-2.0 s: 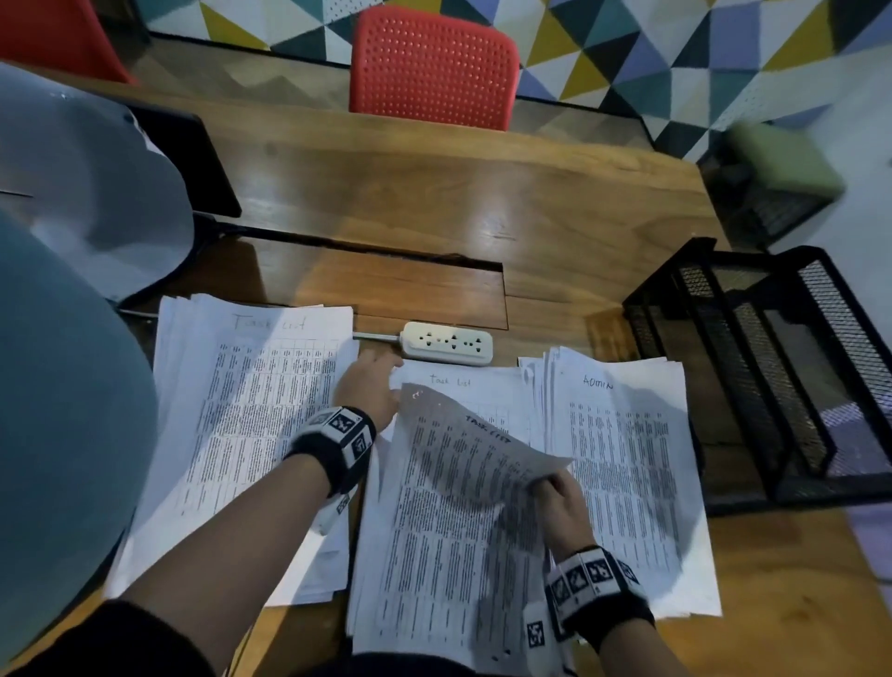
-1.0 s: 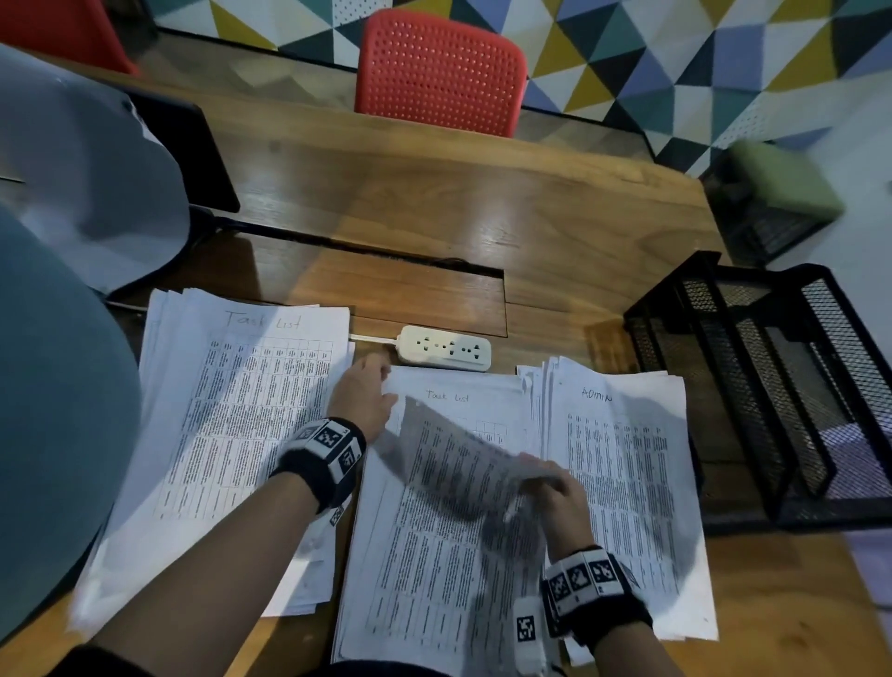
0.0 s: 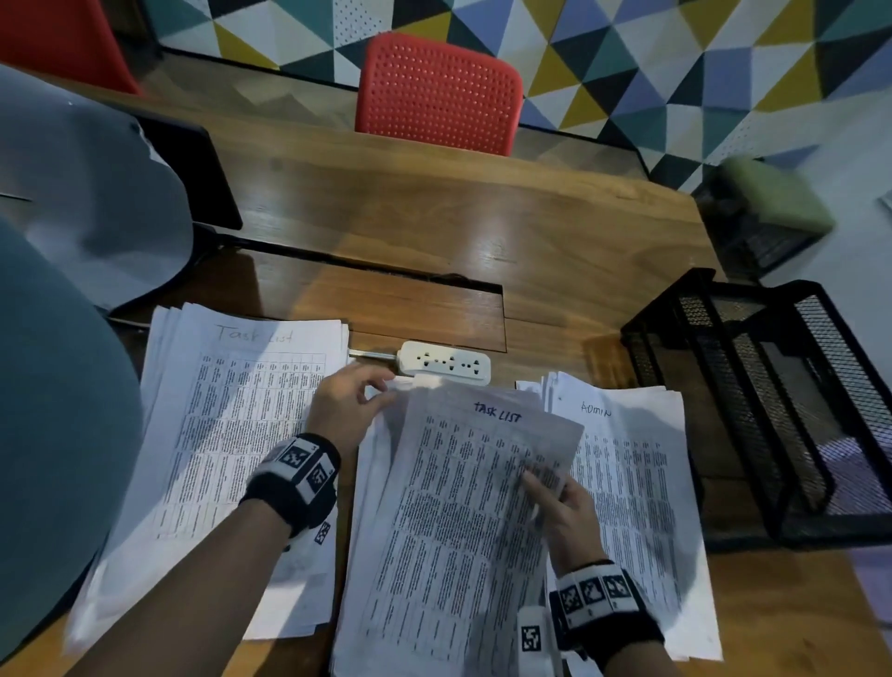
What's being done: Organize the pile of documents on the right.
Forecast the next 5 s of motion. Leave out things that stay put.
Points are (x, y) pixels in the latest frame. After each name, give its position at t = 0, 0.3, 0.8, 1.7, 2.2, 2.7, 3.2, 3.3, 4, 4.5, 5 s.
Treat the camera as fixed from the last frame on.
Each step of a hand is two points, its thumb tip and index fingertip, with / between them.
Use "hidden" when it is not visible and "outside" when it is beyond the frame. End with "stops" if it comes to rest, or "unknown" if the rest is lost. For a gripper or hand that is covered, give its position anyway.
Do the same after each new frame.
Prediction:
Task List sheets with blue heading: (457, 537) (459, 523) (455, 553) (459, 531) (453, 549) (455, 564) (459, 558) (460, 553) (447, 570) (457, 549) (442, 573)
left hand: (391, 395)/(393, 380) (394, 399)/(392, 393) (402, 393)/(398, 395) (392, 405)/(399, 421) (396, 387)/(408, 414) (415, 432)/(410, 438) (395, 390)/(393, 380) (394, 396)/(394, 372) (394, 424)/(379, 390) (421, 418)/(397, 428) (403, 409)/(408, 420)
right hand: (523, 473)/(520, 472) (526, 473)/(523, 464) (543, 481)/(536, 490) (555, 472)/(559, 472) (531, 488)/(528, 487) (537, 479)/(539, 476) (546, 476)/(546, 480) (543, 479)/(541, 479) (549, 495)/(533, 507) (532, 492)/(535, 474) (557, 478)/(556, 468)

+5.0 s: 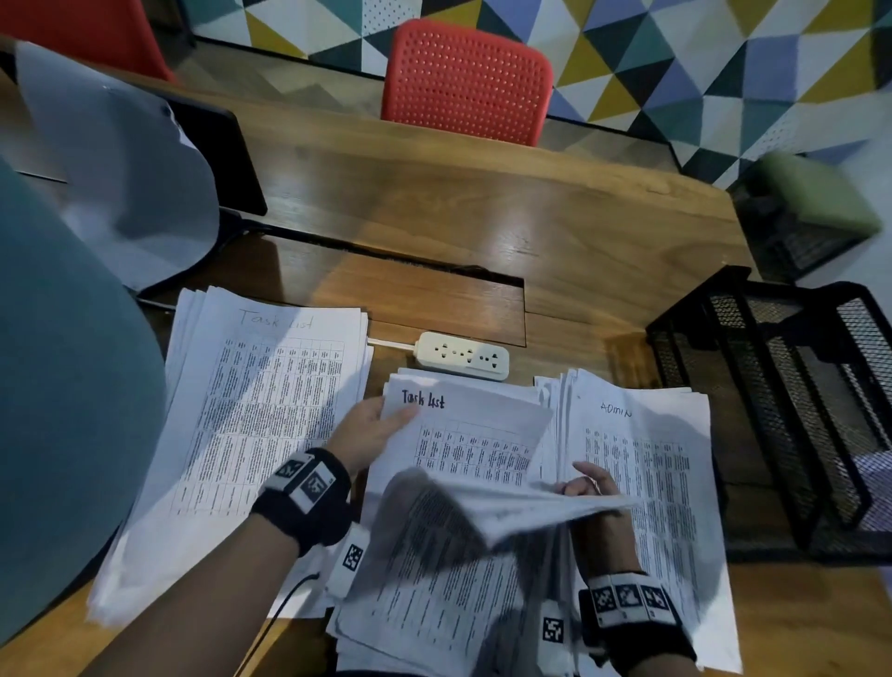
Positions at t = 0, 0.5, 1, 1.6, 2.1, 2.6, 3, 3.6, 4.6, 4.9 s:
Task List sheets with blue heading: (453, 565) (457, 570) (457, 564) (488, 514) (446, 398) (279, 445) (262, 436) stops
small bunch of Admin sheets: hidden hidden (447, 515) (447, 515) (447, 515) (447, 515) (447, 515) (461, 520) (468, 536) (463, 547)
left hand: (419, 400)/(424, 411) (404, 381)/(388, 382) (444, 434)/(432, 461) (462, 487)/(457, 453) (386, 402)/(366, 373) (345, 416)/(346, 414) (402, 435)/(382, 421) (400, 398)/(387, 377) (461, 412)/(436, 436) (435, 407)/(397, 438)
right hand: (573, 476)/(573, 466) (542, 491)/(540, 483) (550, 468)/(545, 460) (568, 477)/(568, 456) (500, 440)/(494, 438) (376, 442)/(380, 426) (514, 467)/(538, 461) (537, 454)/(523, 463) (525, 475)/(533, 449) (526, 478)/(527, 458)

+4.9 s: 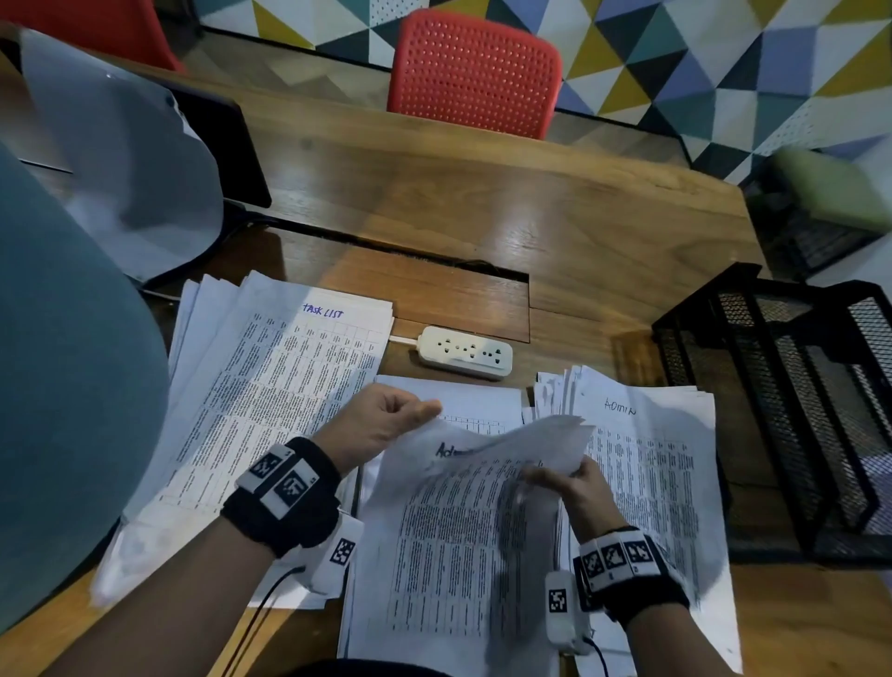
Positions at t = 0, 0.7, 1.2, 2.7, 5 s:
small bunch of Admin sheets: (460, 544) (463, 543) (465, 550) (463, 542) (653, 500)
Task List sheets with black heading: hidden hidden hidden (469, 398) (476, 540)
left hand: (436, 402)/(398, 433) (422, 366)/(447, 420) (404, 384)/(401, 380) (429, 391)/(414, 398) (433, 423)/(426, 407)
right hand: (527, 475)/(529, 455) (538, 483)/(554, 469) (539, 481)/(546, 493) (557, 473)/(560, 463) (566, 479)/(567, 466)

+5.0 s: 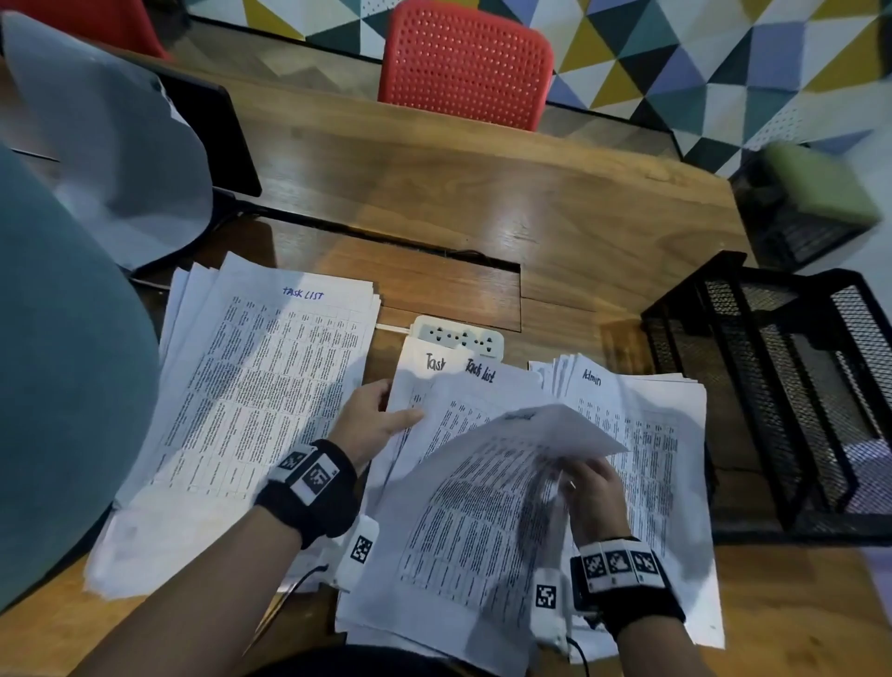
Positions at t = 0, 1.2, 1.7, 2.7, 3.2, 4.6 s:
Task List sheets with black heading: (467, 523) (466, 504) (466, 504) (454, 548) (456, 535) (485, 492)
left hand: (425, 409)/(418, 394) (435, 402)/(404, 361) (432, 387)/(404, 406) (402, 356)/(410, 372) (432, 400)/(436, 406) (386, 388)/(389, 410)
right hand: (556, 464)/(557, 451) (559, 459)/(556, 439) (557, 451)/(564, 432) (549, 462)/(547, 459) (559, 467)/(564, 478) (570, 470)/(575, 475)

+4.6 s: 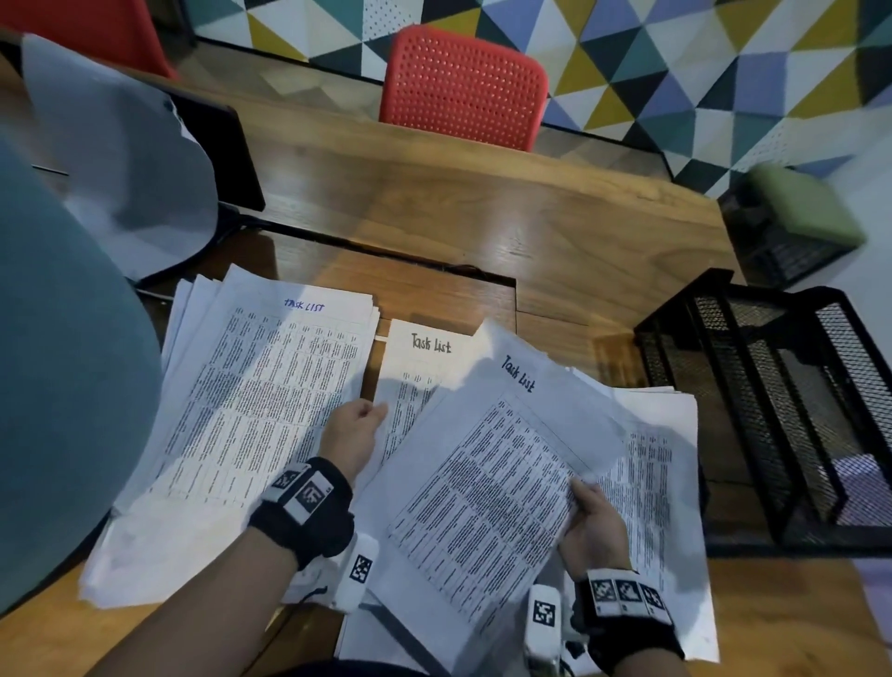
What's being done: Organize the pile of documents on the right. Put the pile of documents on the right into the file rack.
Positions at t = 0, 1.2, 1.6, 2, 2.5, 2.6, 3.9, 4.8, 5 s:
Task List sheets with black heading: (481, 503) (271, 431) stops
small bunch of Admin sheets: hidden (445, 521) (453, 515) (462, 508) (472, 511) (467, 512) (601, 535) hidden hidden
left hand: (384, 399)/(387, 420) (423, 432)/(410, 425) (410, 426)/(405, 429) (403, 418)/(391, 414) (427, 416)/(419, 409) (431, 414)/(419, 412) (539, 442)/(540, 435) (582, 481)/(532, 470) (573, 487)/(547, 469)
right hand: (565, 481)/(570, 486) (519, 443)/(537, 438) (513, 461)/(539, 477) (553, 459)/(539, 464) (556, 466)/(558, 464) (553, 469)/(551, 460) (681, 527)/(666, 525) (662, 524)/(681, 553) (642, 519)/(659, 540)

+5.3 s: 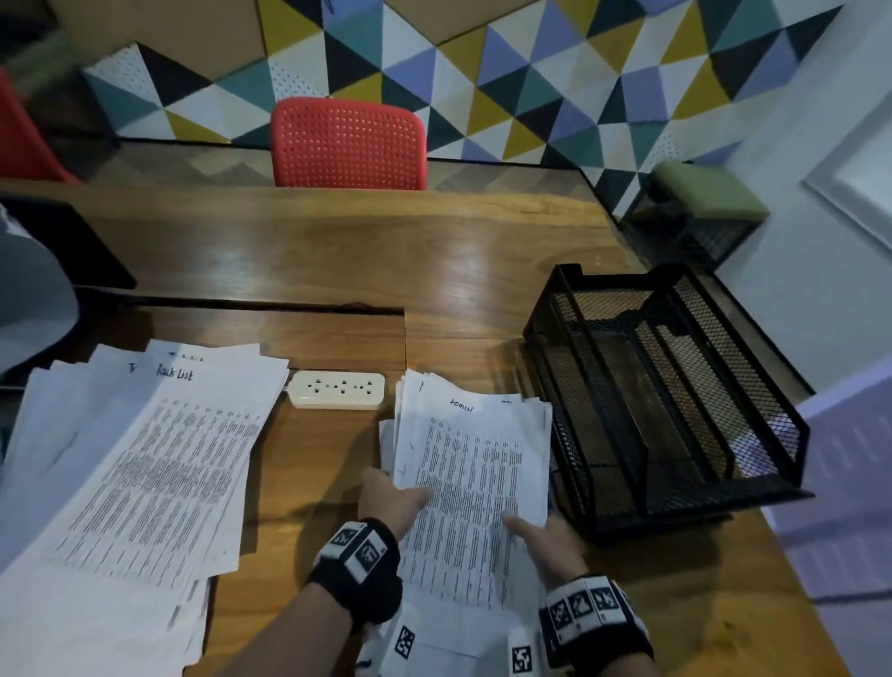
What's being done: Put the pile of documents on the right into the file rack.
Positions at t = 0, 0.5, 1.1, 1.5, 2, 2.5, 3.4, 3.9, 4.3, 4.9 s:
thick pile of Admin documents: (464, 514) (427, 458) (419, 424) (423, 420) (405, 399) (416, 417) (421, 423) (413, 419) (411, 415) (406, 416)
left hand: (430, 496)/(398, 482) (365, 457)/(351, 451) (380, 423)/(353, 388) (370, 409)/(360, 391) (319, 392)/(325, 370) (323, 416)/(310, 396) (289, 350)/(300, 358) (291, 341)/(292, 386) (293, 338)/(293, 371) (292, 337)/(286, 370)
right hand: (502, 523)/(508, 512) (485, 493)/(490, 464) (464, 443)/(468, 418) (454, 463)/(468, 418) (520, 432)/(501, 422) (512, 431)/(515, 414) (487, 480)/(524, 402) (502, 435)/(538, 382) (503, 435)/(501, 406) (495, 439)/(512, 412)

